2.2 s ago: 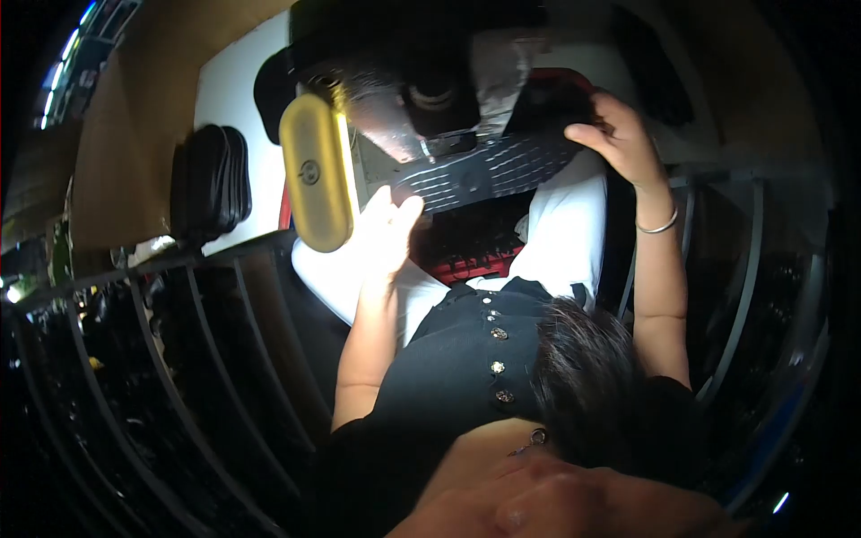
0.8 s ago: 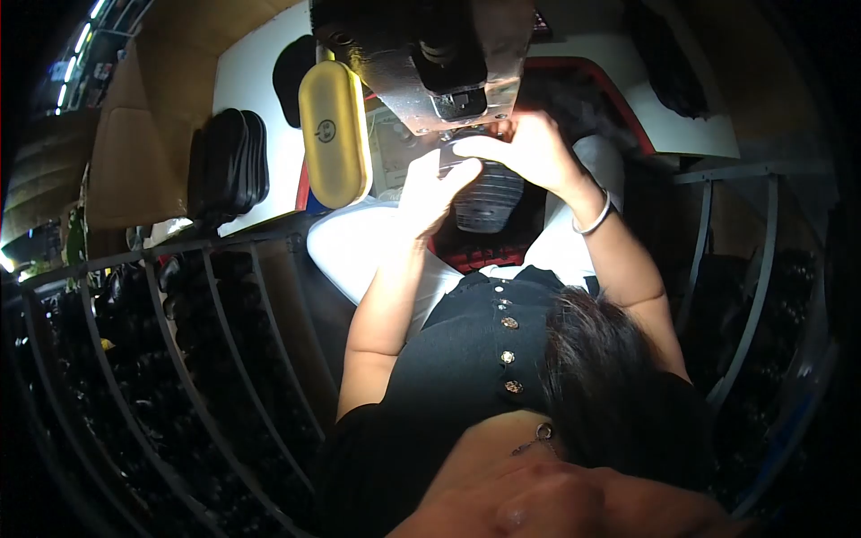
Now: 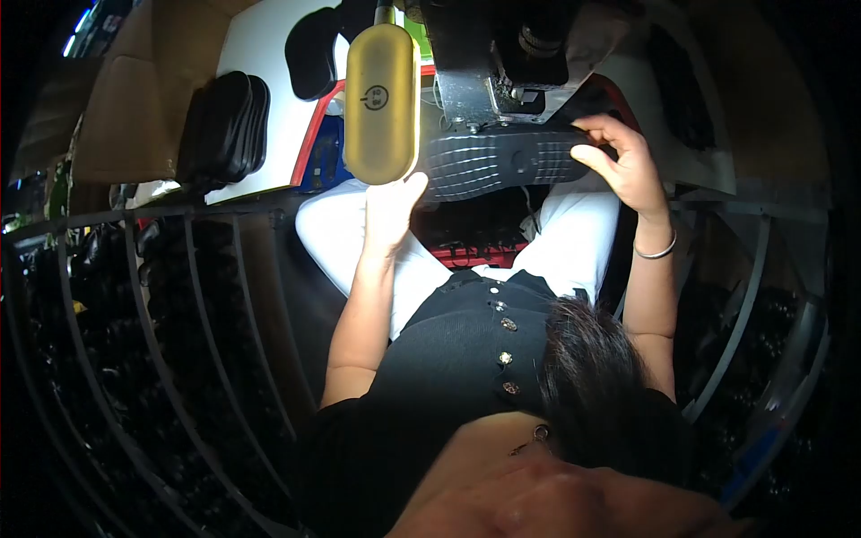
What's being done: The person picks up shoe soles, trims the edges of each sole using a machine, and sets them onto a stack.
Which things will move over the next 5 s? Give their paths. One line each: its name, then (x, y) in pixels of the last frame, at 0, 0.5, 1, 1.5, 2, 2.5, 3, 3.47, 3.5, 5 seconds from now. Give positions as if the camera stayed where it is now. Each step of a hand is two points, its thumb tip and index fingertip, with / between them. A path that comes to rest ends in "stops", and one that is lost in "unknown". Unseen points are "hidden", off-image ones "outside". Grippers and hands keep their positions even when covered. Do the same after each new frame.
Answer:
black rubber shoe sole: (500, 161) (447, 178) (295, 149) hidden hidden hidden hidden hidden hidden (358, 32)
black rubber shoe sole: (682, 89) (682, 89) (682, 89) (684, 91) (539, 193) (508, 181) (532, 149) (461, 164) (460, 164) (513, 180)
left hand: (420, 177)/(423, 174) (414, 220)/(419, 205) (289, 162)/(295, 161) (299, 97)/(298, 72) (534, 211)/(530, 181) (501, 160)/(498, 147) (465, 170)/(458, 152) (404, 199)/(409, 178) (408, 201)/(412, 180) (479, 167)/(472, 162)
right hand: (575, 154)/(576, 129) (477, 153)/(508, 152) (652, 102)/(670, 93) (688, 124)/(700, 117) (540, 188)/(544, 165) (510, 235)/(503, 221) (606, 155)/(612, 135) (507, 154)/(510, 125) (501, 153)/(504, 124) (568, 224)/(569, 207)

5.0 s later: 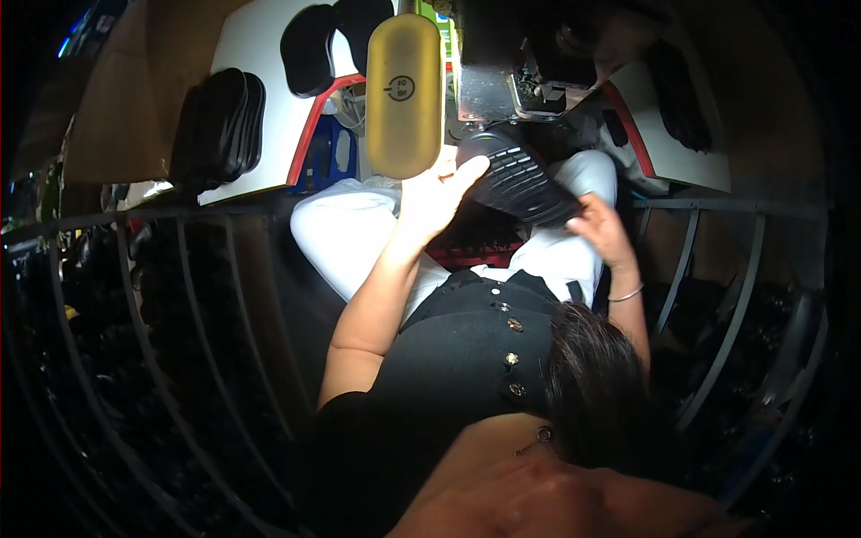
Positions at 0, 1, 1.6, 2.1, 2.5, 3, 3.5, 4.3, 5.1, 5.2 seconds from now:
black rubber shoe sole: (518, 179) (475, 183) hidden hidden hidden hidden (363, 19) stops
black rubber shoe sole: (679, 97) (679, 97) (676, 91) (695, 111) (519, 172) (511, 179) (518, 150) (486, 175) (515, 157) (499, 159)
left hand: (485, 165)/(477, 160) (453, 222)/(455, 207) (331, 60)/(330, 42) (448, 162)/(443, 140) (526, 169)/(520, 159) (487, 164)/(488, 155) (440, 176)/(429, 148) (497, 176)/(494, 160) (440, 172)/(440, 164) (419, 172)/(420, 169)
right hand: (569, 223)/(569, 206) (484, 153)/(506, 142) (686, 123)/(707, 120) (690, 136)/(705, 128) (519, 208)/(513, 190) (555, 225)/(556, 201) (598, 129)/(603, 103) (507, 148)/(501, 133) (597, 154)/(600, 133) (575, 151)/(579, 129)

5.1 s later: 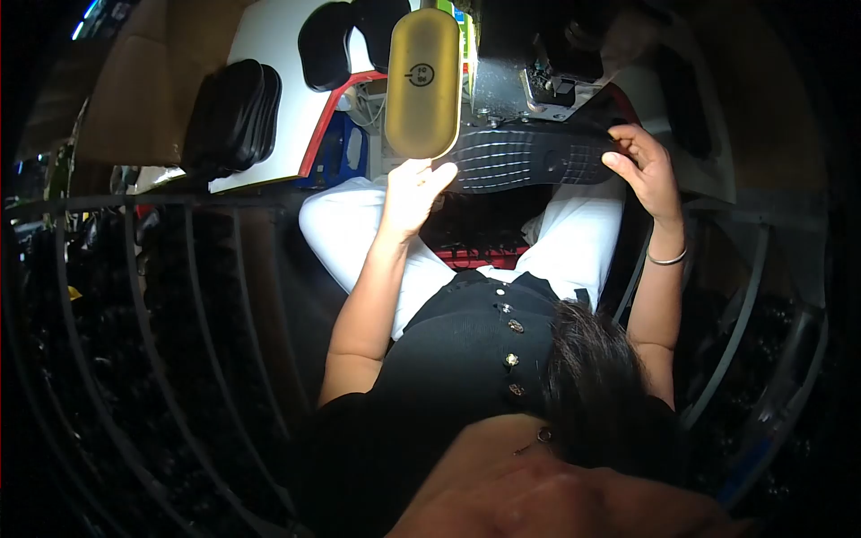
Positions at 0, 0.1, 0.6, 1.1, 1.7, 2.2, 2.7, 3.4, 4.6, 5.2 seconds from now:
black rubber shoe sole: (525, 157) (509, 158) (468, 176) (321, 94) hidden hidden hidden (380, 22) stops
black rubber shoe sole: (683, 100) (683, 100) (683, 100) (680, 94) (694, 107) (529, 189) (529, 173) (478, 161) (497, 154) (495, 178)
left hand: (451, 169)/(451, 161) (430, 168)/(431, 165) (442, 216)/(446, 200) (268, 121)/(265, 98) (417, 134)/(421, 122) (537, 183)/(527, 180) (500, 161)/(495, 150) (409, 192)/(411, 170) (410, 157)/(407, 146) (491, 206)/(493, 190)
right hand: (605, 157)/(608, 138) (583, 153)/(587, 132) (496, 150)/(520, 148) (676, 110)/(697, 99) (682, 126)/(696, 116) (554, 171)/(530, 168) (571, 213)/(569, 197) (528, 146)/(533, 124) (575, 149)/(576, 126) (490, 150)/(506, 134)

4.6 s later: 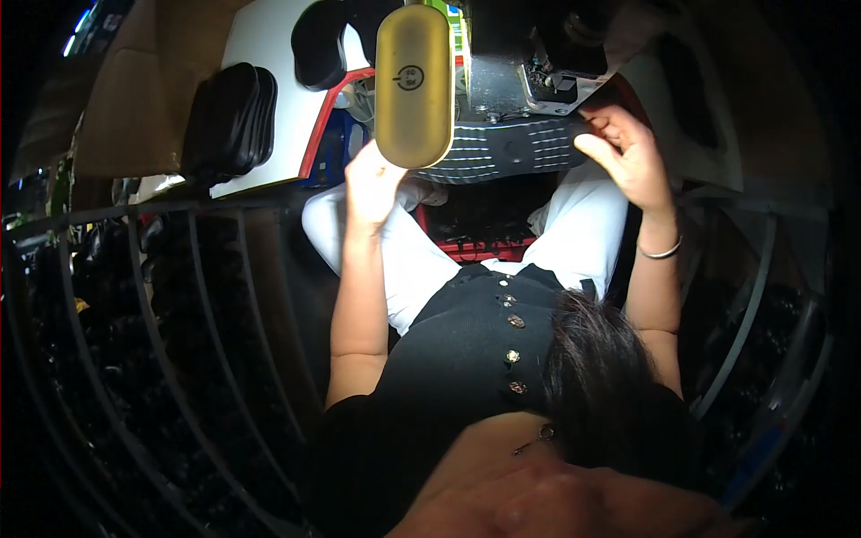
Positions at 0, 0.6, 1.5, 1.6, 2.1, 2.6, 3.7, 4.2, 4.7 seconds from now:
black rubber shoe sole: (498, 149) (497, 176) hidden hidden hidden hidden (371, 6) stops
black rubber shoe sole: (687, 91) (687, 91) (687, 86) (688, 88) (551, 183) (522, 175) (494, 157) (525, 173) (532, 152)
left hand: (409, 154)/(406, 144) (494, 201)/(496, 184) (390, 83)/(392, 64) (412, 121)/(419, 103) (544, 188)/(533, 159) (499, 157)/(494, 146) (468, 194)/(475, 175) (510, 150)/(512, 140) (448, 165)/(448, 157)
right hand: (579, 142)/(579, 117) (491, 145)/(506, 128) (691, 134)/(697, 117) (695, 131)/(698, 118) (560, 168)/(553, 150) (543, 224)/(546, 213) (507, 149)/(512, 127) (532, 229)/(528, 220) (606, 147)/(607, 126)

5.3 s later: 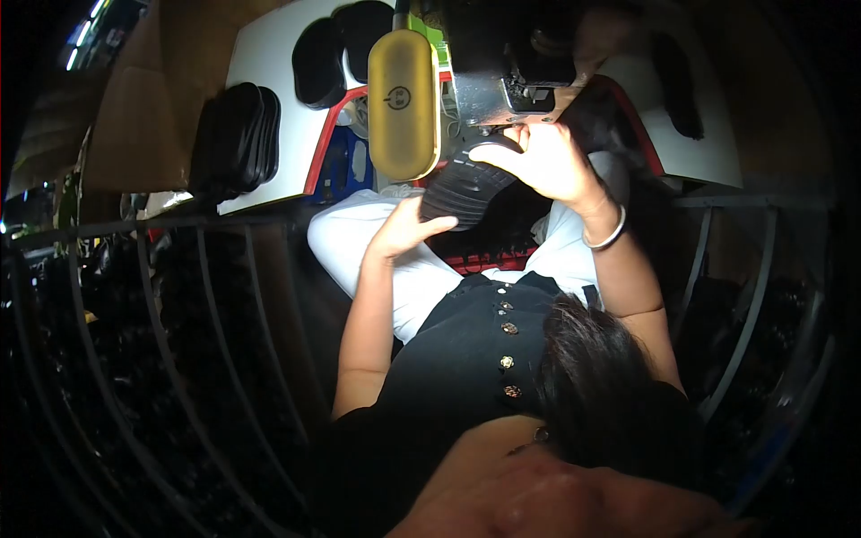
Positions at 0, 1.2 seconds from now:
black rubber shoe sole: (678, 86) (637, 138)
left hand: (450, 223)/(452, 208) (501, 194)/(496, 171)
right hand: (482, 155)/(519, 153) (657, 154)/(671, 141)

